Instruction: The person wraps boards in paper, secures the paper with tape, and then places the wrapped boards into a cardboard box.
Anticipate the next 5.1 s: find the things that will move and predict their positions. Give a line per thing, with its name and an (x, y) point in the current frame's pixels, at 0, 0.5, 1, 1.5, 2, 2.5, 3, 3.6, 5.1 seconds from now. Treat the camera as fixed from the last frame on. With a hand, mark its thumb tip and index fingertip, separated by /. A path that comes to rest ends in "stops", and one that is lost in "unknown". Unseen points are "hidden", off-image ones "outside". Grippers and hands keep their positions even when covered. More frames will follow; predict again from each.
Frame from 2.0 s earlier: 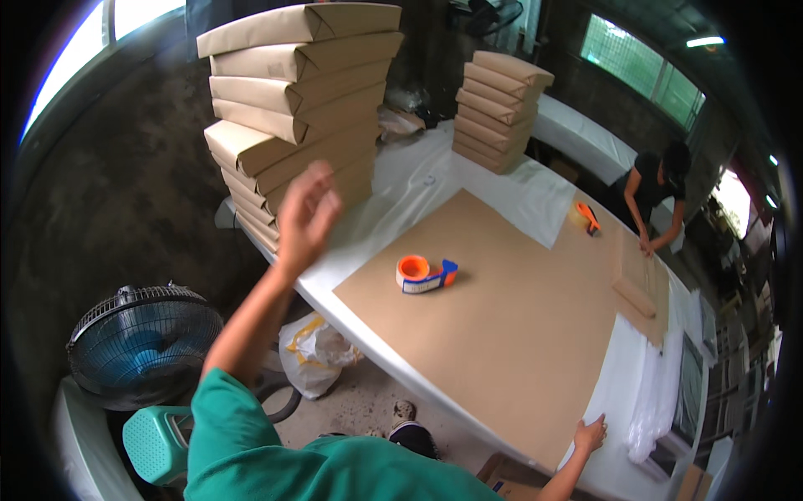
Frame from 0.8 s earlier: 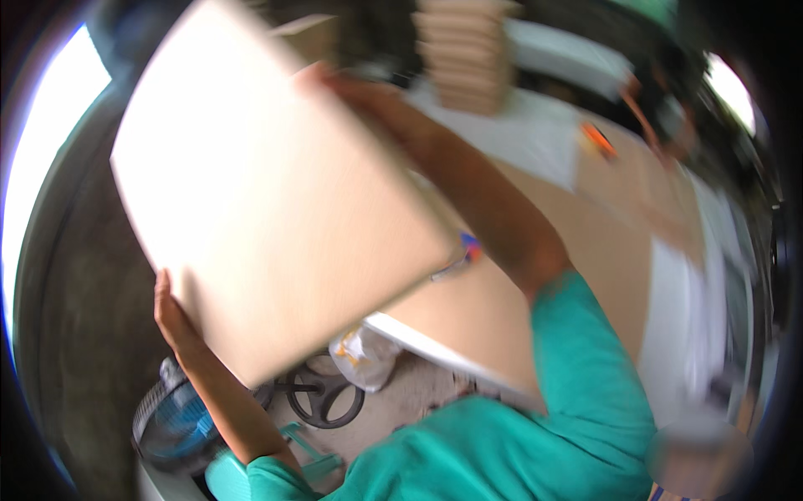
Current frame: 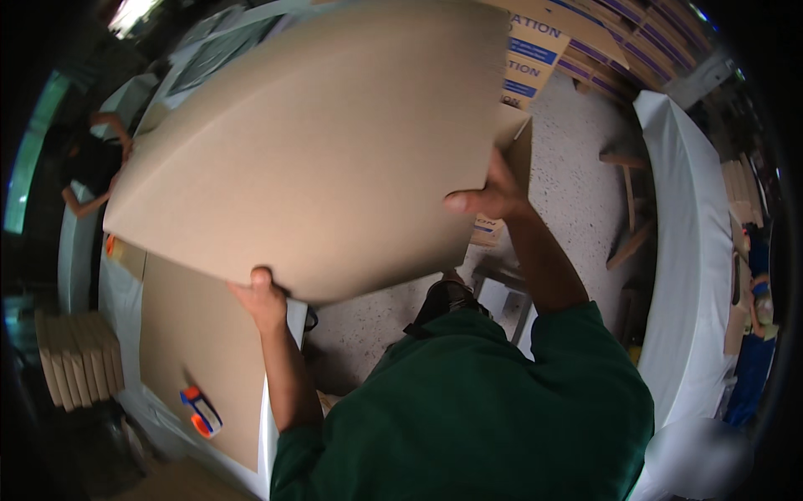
brown paper-wrapped package: (333, 157) (478, 98) (480, 154) (486, 150) (488, 153) (477, 157) stops
left hand: (256, 268)/(247, 240) (439, 108)/(432, 118) (456, 159)/(448, 172) (469, 168)/(461, 165) (502, 170)/(508, 161) (492, 193)/(497, 179) (376, 176)/(370, 167) outside unknown
right hand: (448, 204)/(429, 124) (510, 127)/(516, 122) (502, 163)/(510, 172) (503, 177)/(515, 181) (493, 193)/(504, 188) (480, 204)/(490, 194) (438, 191)/(436, 185) (155, 420)/(140, 411) outside

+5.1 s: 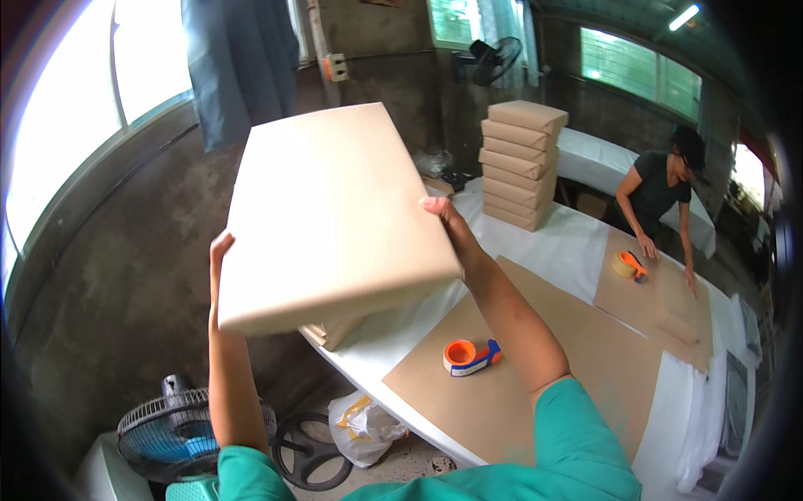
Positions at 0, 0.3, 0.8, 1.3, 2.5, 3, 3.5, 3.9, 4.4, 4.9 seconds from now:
brown paper-wrapped package: (333, 207) (346, 287) (535, 405) (589, 460) hidden outside outside outside stops
brown paper-wrapped package: (345, 313) hidden hidden hidden (610, 458) (610, 458) (610, 458) (610, 458) (610, 458) (591, 462)
left hand: (228, 227)/(254, 211) (243, 317)/(247, 255) (456, 414)/(457, 337) (568, 427)/(570, 429) unknown
right hand: (427, 189)/(394, 187) (453, 275)/(416, 272) (597, 437)/(578, 415) (612, 487)/(604, 483) unknown

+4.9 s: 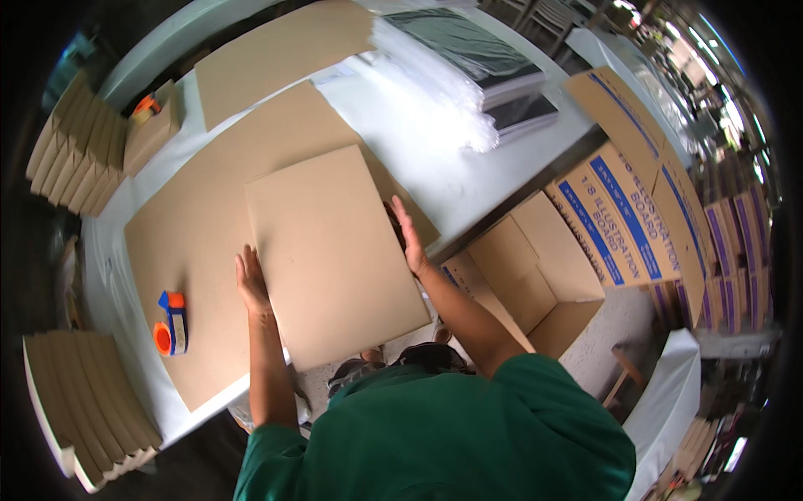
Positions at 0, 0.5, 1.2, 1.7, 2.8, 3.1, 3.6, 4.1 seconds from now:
brown paper-wrapped package: (333, 254) (442, 213) (562, 290) (535, 305) (566, 267) stops
left hand: (237, 257)/(253, 245) (427, 258)/(378, 200) (548, 252)/(539, 260) (529, 290)/(523, 286) (492, 163)/(487, 156) (435, 86)/(424, 98) (462, 70)/(458, 79) (468, 79)/(465, 88)
right hand: (406, 218)/(395, 197) (475, 228)/(451, 216) (574, 316)/(575, 321) (547, 316)/(544, 331) (534, 226)/(529, 223) (519, 133)/(505, 133) (514, 129)/(525, 140) (509, 127)/(532, 139)

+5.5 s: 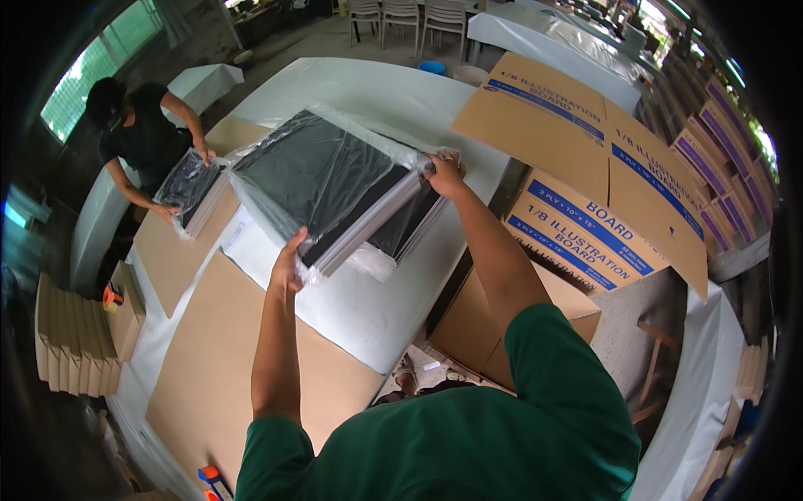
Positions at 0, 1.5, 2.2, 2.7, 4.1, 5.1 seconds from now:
stack of black boards in plastic: (324, 182) (292, 439) (212, 485) (215, 483) (201, 449) (212, 456)
orange and blue tape dispenser: (215, 485) (215, 485) (215, 485) (215, 485) (215, 485) outside
left hand: (302, 228)/(312, 229) outside (228, 498)/(207, 475) (240, 491)/(239, 477) (247, 467)/(259, 463) outside
right hand: (424, 172)/(425, 156) (341, 342)/(310, 333) (249, 439)/(236, 398) (282, 440)/(264, 398) (266, 420)/(292, 416) (267, 423)/(293, 416)

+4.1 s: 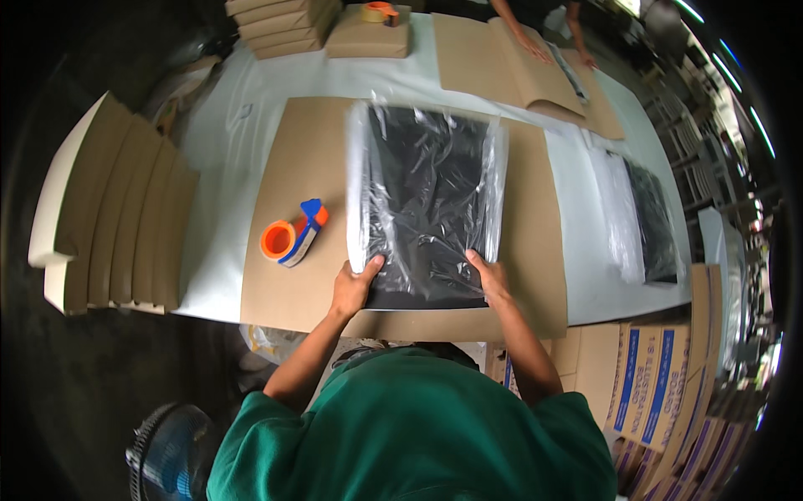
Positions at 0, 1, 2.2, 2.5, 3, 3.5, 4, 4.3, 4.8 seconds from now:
stack of black boards in plastic: (427, 203) (400, 219) (472, 209) (472, 209) (472, 209) (472, 209) (472, 209) hidden hidden
brown wrapping paper sheet: (408, 219) (408, 219) (497, 240) (486, 233) (469, 225) (447, 219) (436, 213) (437, 208) (432, 199)
orange and blue tape dispenser: (292, 234) (194, 250) (191, 256) stops
left hand: (376, 260)/(367, 265) (210, 252)/(190, 236) (367, 183)/(376, 186) (389, 171)/(398, 162) (417, 188)/(417, 187) (457, 230)/(453, 197) (351, 163)/(343, 156) (381, 168)/(365, 154) (418, 191)/(419, 164)
right hand: (469, 252)/(469, 270) (460, 254)/(462, 270) (552, 222)/(549, 223) (536, 188)/(525, 195) (483, 161)/(483, 180) (456, 191)/(448, 199) (524, 194)/(516, 188) (487, 185)/(479, 182) (419, 198)/(419, 208)

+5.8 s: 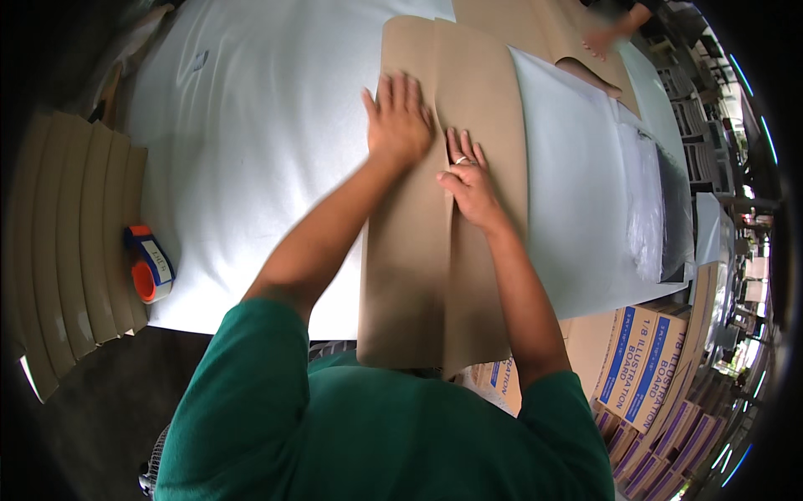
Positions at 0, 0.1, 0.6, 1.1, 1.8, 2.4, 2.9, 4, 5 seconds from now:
brown wrapping paper sheet: (442, 194) (442, 194) (451, 198) (431, 191) (430, 197) (412, 190) (431, 192) (440, 192) (449, 226)
orange and blue tape dispenser: (148, 263) (148, 263) (148, 263) (210, 170) (394, 289) (308, 249) (246, 217) stops
left hand: (424, 107)/(411, 78) (433, 117)/(421, 86) (425, 282)/(432, 243) (217, 158)/(203, 137) (416, 276)/(381, 254) (341, 252)/(298, 189) (326, 313)/(308, 292) (423, 271)/(427, 253) (293, 292)/(293, 257)
right hand: (441, 175)/(446, 185) (460, 166)/(446, 173) (451, 174)/(448, 182) (432, 185)/(436, 110) (423, 191)/(443, 103) (396, 103)/(407, 68) (503, 192)/(521, 165) (439, 313)/(451, 296) (552, 307)/(543, 277)

